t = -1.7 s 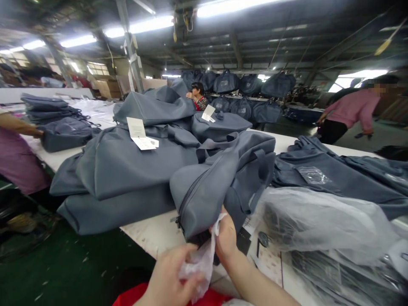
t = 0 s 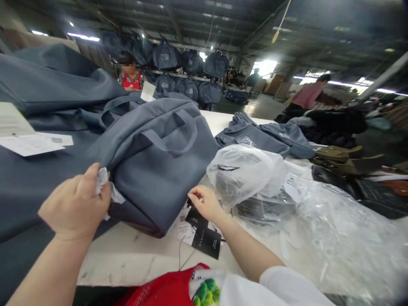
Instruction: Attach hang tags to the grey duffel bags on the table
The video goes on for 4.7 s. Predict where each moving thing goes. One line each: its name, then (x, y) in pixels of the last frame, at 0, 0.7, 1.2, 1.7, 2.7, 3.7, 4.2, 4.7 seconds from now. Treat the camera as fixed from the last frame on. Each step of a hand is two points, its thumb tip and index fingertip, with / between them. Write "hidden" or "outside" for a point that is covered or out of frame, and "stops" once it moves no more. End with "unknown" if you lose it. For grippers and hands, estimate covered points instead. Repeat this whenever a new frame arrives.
grey duffel bag: (156, 163) (161, 174) (161, 175) (159, 176) (167, 173) stops
bunch of black and white hang tags: hidden hidden hidden (239, 210) (213, 240) (196, 227) (200, 236) (192, 231)
white wiping cloth: (108, 189) (117, 211) (119, 215) (123, 226) (197, 271) (190, 263) (186, 268) (177, 260)
left hand: (106, 182)/(98, 168) (116, 200)/(107, 189) (117, 205)/(109, 195) (120, 211)/(108, 201) (206, 233)/(209, 228) (177, 249)/(192, 234) (176, 256)/(191, 245) (169, 244)/(178, 233)
right hand: (191, 197)/(190, 200) (205, 197)/(203, 199) (205, 200)/(203, 203) (235, 180)/(242, 192) (203, 203)/(202, 201) (215, 225)/(200, 212) (203, 233)/(189, 231) (206, 226)/(199, 219)

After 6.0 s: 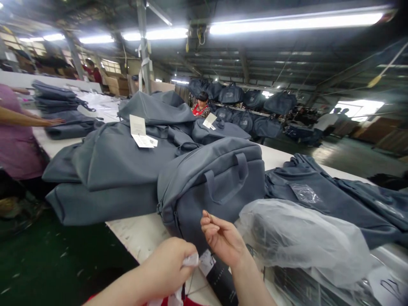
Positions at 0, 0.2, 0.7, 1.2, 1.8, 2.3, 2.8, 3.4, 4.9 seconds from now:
grey duffel bag: (214, 187) (214, 187) (220, 200) (221, 198) (214, 201) hidden hidden (213, 204) (206, 199)
bunch of black and white hang tags: (195, 248) (192, 247) (195, 185) (197, 186) hidden hidden hidden (216, 182) (219, 196)
white wiping cloth: (185, 270) (162, 270) (177, 168) (188, 178) (180, 201) hidden hidden (184, 177) (159, 198)
left hand: (192, 267)/(194, 275) (201, 221)/(195, 233) (209, 162)/(202, 165) (214, 162)/(205, 168) (200, 186)/(205, 164) unknown
right hand: (210, 219)/(206, 216) (204, 202)/(203, 198) (209, 165)/(203, 164) (222, 158)/(220, 163) (217, 152)/(222, 158) (232, 166)/(225, 169) (204, 213)/(200, 193) (218, 190)/(224, 181) (214, 229)/(209, 232)

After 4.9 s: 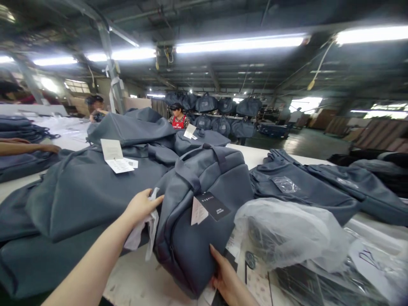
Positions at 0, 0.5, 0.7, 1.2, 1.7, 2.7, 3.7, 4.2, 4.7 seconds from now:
grey duffel bag: (199, 212) (216, 195) (224, 188) (170, 118) stops
grey duffel bag: (296, 189) (296, 189) (296, 189) (296, 189) (296, 189) (296, 189) (315, 160) (249, 195) (192, 225)
white wiping cloth: (145, 228) (118, 243) (91, 259) (113, 221) (163, 253) (333, 177) (319, 114) hidden hidden

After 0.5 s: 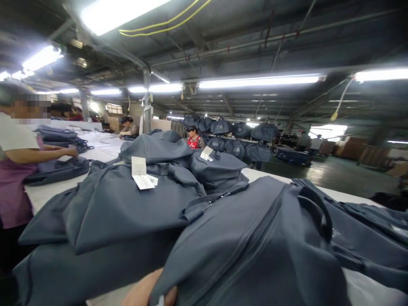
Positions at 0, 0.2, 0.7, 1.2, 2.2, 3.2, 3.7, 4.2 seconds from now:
grey duffel bag: (234, 228) (244, 220) (191, 141) stops
grey duffel bag: (357, 231) (357, 231) (357, 231) (357, 231) (357, 231) (363, 203) (279, 236) (210, 263)
white wiping cloth: (144, 272) (129, 287) (143, 245) (177, 294) (390, 229) (353, 150) hidden hidden

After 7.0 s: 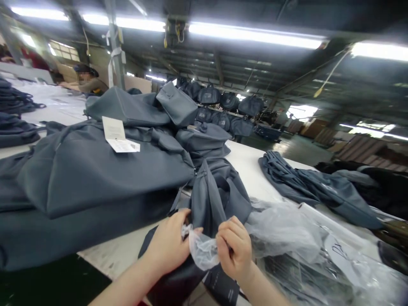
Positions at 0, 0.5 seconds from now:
grey duffel bag: (204, 217) (212, 225)
white wiping cloth: (204, 250) (213, 195)
small white cloth scrap: (186, 230) (194, 253)
left hand: (193, 228)/(190, 212) (191, 240)/(201, 220)
right hand: (219, 235)/(221, 247) (215, 182)/(213, 174)

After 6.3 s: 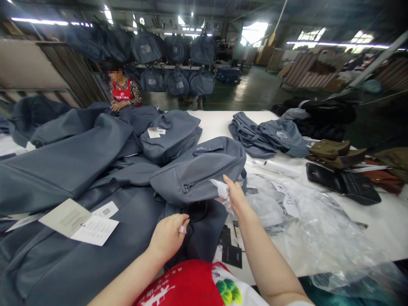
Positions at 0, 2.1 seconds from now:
small white cloth scrap: (182, 229) (117, 260)
left hand: (185, 222)/(189, 218) (119, 262)/(125, 253)

